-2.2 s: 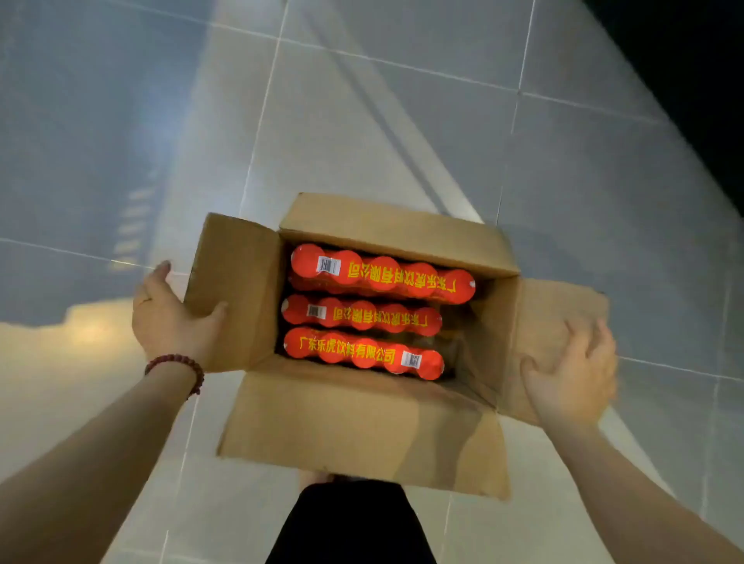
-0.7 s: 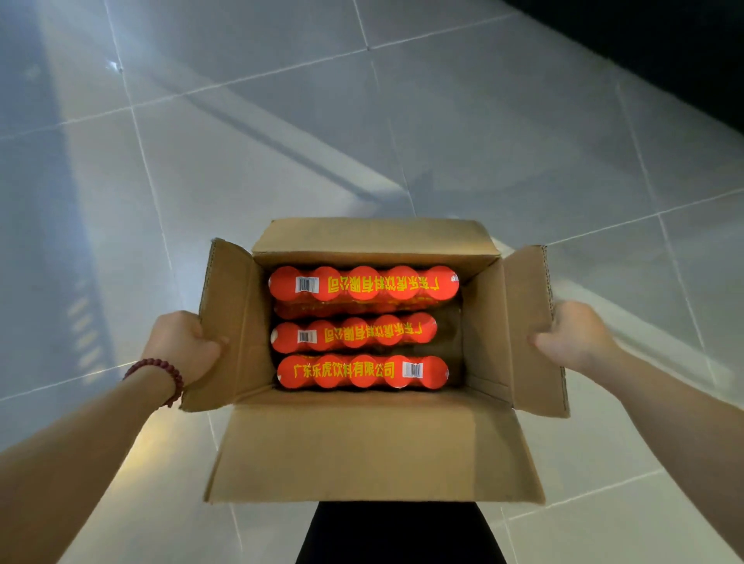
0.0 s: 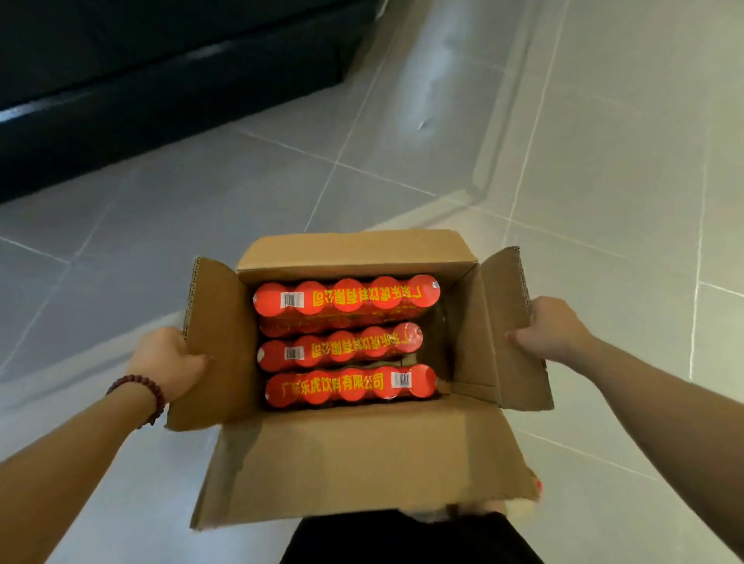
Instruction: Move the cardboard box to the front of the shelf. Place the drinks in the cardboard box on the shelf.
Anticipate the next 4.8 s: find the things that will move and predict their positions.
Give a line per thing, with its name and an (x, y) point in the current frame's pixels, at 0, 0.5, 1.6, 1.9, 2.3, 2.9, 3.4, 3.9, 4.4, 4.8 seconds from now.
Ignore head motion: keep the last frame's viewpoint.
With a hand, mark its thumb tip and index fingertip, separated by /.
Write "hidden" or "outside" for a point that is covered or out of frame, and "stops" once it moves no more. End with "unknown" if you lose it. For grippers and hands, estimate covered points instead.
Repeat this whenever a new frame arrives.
open cardboard box: (358, 361) (657, 424) outside outside outside outside stops
red five-can drink pack: (346, 297) (707, 367) outside outside outside outside outside outside hidden hidden
red five-can drink pack: (350, 385) (606, 435) outside outside outside outside stops
red five-can drink pack: (339, 347) (619, 395) outside outside outside outside stops
red five-can drink pack: (339, 322) (705, 388) outside outside hidden hidden hidden hidden outside outside
left hand: (211, 350)/(199, 360) (554, 328)/(540, 331) outside outside outside outside outside outside unknown
right hand: (510, 333)/(520, 332) outside outside outside outside outside outside outside unknown

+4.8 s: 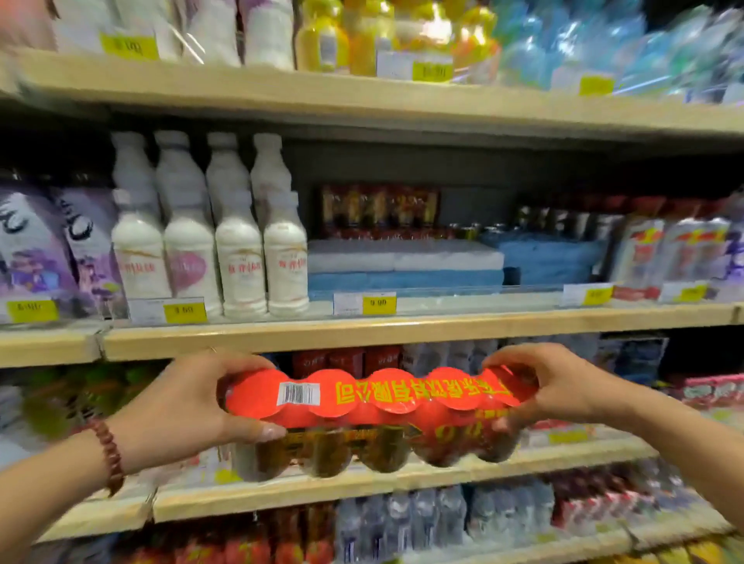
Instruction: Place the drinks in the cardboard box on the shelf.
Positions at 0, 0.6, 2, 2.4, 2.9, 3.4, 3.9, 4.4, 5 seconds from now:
red five-can drink pack: (381, 416) (445, 209) (395, 217) stops
left hand: (286, 445)/(286, 382) (350, 193)/(337, 155) (331, 189)/(331, 190) (335, 203)/(331, 191) (359, 177)/(343, 171) (379, 311)/(385, 315) outside outside outside
right hand: (500, 434)/(484, 380) (556, 209)/(549, 175) (444, 196)/(448, 190) (448, 198)/(449, 192) (467, 186)/(456, 187) (404, 293)/(398, 294) (410, 534)/(405, 541) outside outside

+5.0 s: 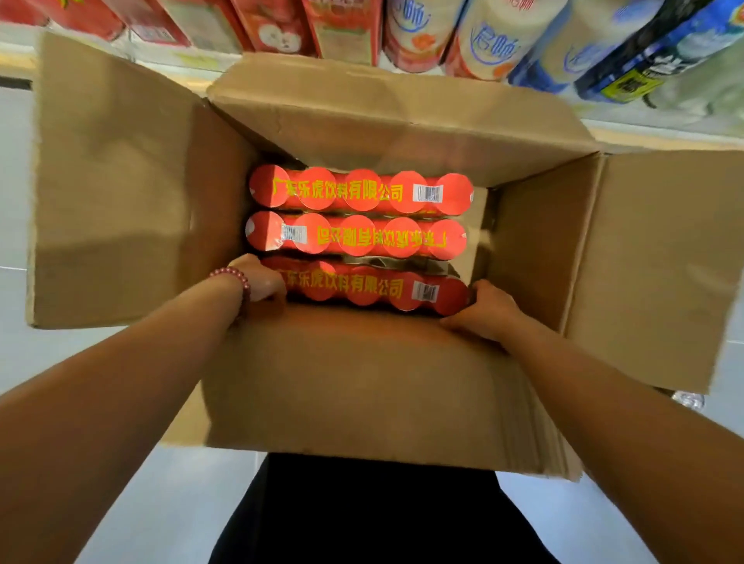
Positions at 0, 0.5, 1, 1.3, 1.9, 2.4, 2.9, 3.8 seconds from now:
red five-can drink pack: (360, 286) (362, 284) (387, 272) (437, 4) hidden hidden hidden hidden
left hand: (288, 299)/(273, 286) (294, 299)/(280, 266) (289, 288)/(274, 251) outside unknown
right hand: (438, 322)/(462, 293) (429, 314)/(439, 277) (465, 327)/(508, 266) (709, 235)/outside unknown

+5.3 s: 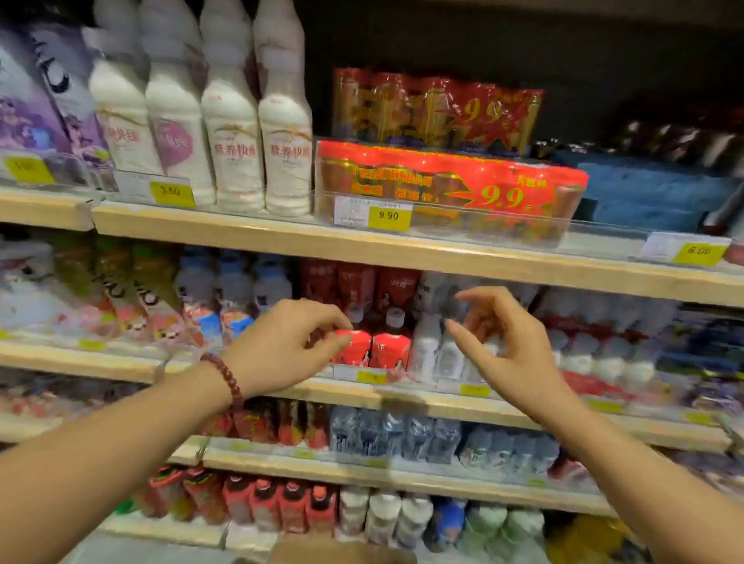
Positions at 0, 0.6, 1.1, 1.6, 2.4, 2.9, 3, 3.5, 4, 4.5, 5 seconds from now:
red five-can drink pack: outside outside outside outside outside outside outside (354, 425) (427, 148) (500, 40) (465, 86)
left hand: (349, 336)/(352, 334) outside outside outside outside outside outside/(260, 557) (263, 429)/(227, 385) (267, 74)/outside outside (372, 36)/outside
right hand: (451, 325)/(455, 301) outside outside outside outside outside outside/(412, 563) (447, 465)/(466, 418) (595, 199)/(587, 147) (630, 68)/(648, 14) (551, 88)/(579, 64)

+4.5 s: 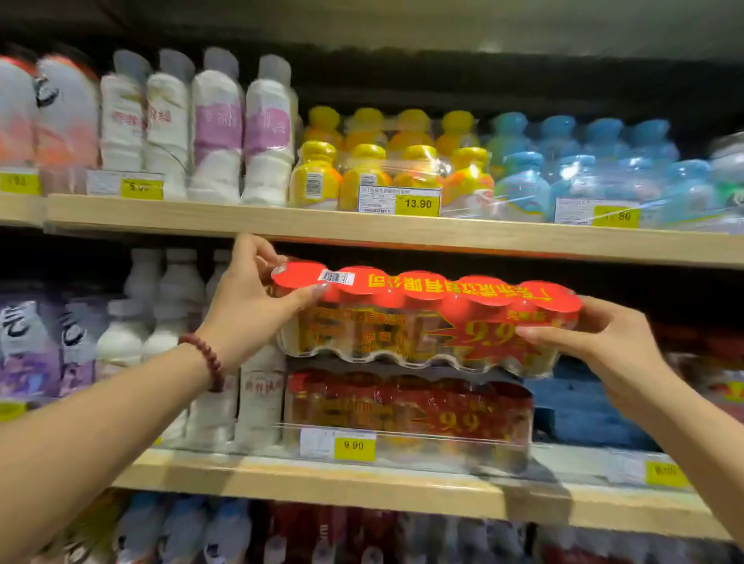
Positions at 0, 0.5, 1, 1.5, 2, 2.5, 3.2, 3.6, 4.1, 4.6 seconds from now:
red five-can drink pack: (424, 317) (414, 322) (404, 342) (410, 343) (399, 342) stops
left hand: (327, 290)/(280, 263) (337, 293)/(313, 267) (326, 313)/(308, 285) (325, 327)/(323, 306) (342, 351)/(333, 312) (293, 507)/(307, 478) outside outside outside outside
right hand: (524, 338)/(527, 298) (481, 324)/(499, 305) (465, 340)/(480, 325) (464, 339)/(481, 334) (476, 341)/(484, 339) (385, 515)/(385, 487) outside outside outside outside

